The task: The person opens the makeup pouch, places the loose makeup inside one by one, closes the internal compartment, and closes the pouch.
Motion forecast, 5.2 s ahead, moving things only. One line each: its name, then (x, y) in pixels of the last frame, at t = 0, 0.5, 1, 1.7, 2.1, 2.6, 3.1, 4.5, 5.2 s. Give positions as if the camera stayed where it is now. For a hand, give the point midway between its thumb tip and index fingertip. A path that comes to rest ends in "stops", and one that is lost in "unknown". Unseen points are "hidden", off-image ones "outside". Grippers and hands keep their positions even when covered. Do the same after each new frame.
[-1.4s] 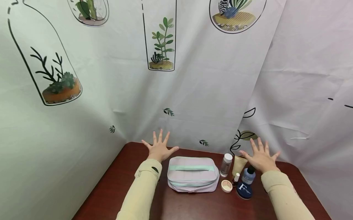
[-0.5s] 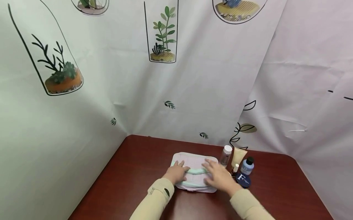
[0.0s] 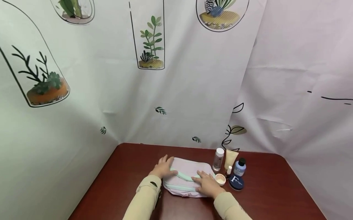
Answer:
left hand: (174, 166) (182, 181) (182, 182) unknown
right hand: (192, 187) (204, 169) (206, 164) (204, 167) (206, 172) (204, 168) (211, 173) (211, 181) (206, 187)

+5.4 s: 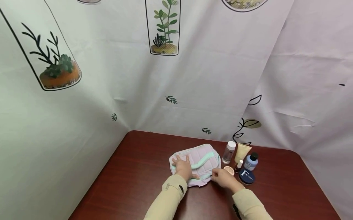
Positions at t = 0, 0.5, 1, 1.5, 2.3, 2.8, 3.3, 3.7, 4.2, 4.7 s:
left hand: (192, 169) (191, 169) (190, 170) (189, 181) (193, 181) (197, 178) (196, 175) (197, 181) (195, 182) (198, 173)
right hand: (212, 182) (208, 182) (209, 176) (213, 167) (215, 172) (218, 174) (221, 175) (219, 180) (221, 175) (222, 176)

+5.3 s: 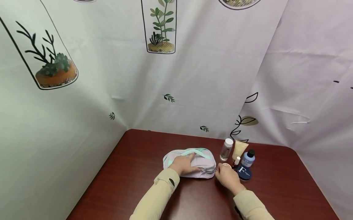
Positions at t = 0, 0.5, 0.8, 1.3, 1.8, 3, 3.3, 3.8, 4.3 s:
pink makeup pouch with mint lining: (190, 163) (190, 163) (190, 162) (190, 162) (189, 163) (187, 162) (190, 164) (196, 166) (195, 169)
left hand: (196, 163) (195, 162) (195, 162) (195, 162) (193, 173) (189, 163) (188, 166) (183, 166) (173, 163)
right hand: (217, 175) (212, 177) (210, 177) (203, 177) (214, 174) (189, 181) (207, 171) (212, 174) (213, 167)

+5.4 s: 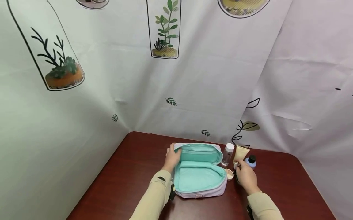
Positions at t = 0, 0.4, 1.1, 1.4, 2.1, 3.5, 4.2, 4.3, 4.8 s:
small brown bottle with white cap: (236, 168) (237, 166) (224, 158) (216, 157) (200, 158) (185, 151) (181, 155) (181, 155) hidden
right hand: (235, 166) (236, 163) (224, 153) (215, 153) (197, 152) (186, 151) (182, 157) stops

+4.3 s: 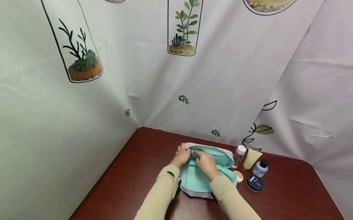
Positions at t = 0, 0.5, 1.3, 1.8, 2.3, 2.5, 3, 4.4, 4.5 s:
round navy compact marked F: (255, 183) (255, 183) (255, 183) (255, 183) (255, 181) (255, 181) (254, 179) (233, 161) (231, 160)
right hand: (193, 156) (194, 158) (207, 155) (246, 171) (251, 180) (252, 181) (251, 181) (229, 161) (226, 160)

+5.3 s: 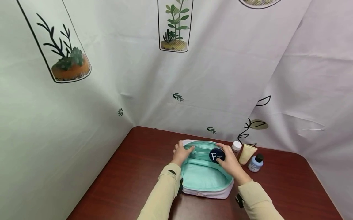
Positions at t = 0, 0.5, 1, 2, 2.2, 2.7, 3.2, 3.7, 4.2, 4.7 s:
round navy compact marked F: (217, 155) (208, 147) (203, 148) (201, 154) stops
small round cream and peach jar: (234, 172) (234, 172) (234, 172) (234, 172) (234, 172) (234, 172) (234, 172) (234, 171) (235, 168) (232, 163)
right hand: (215, 153) (210, 147) (203, 149) (203, 158) (204, 159) (227, 158) (235, 173) (234, 175) (234, 170) (232, 164)

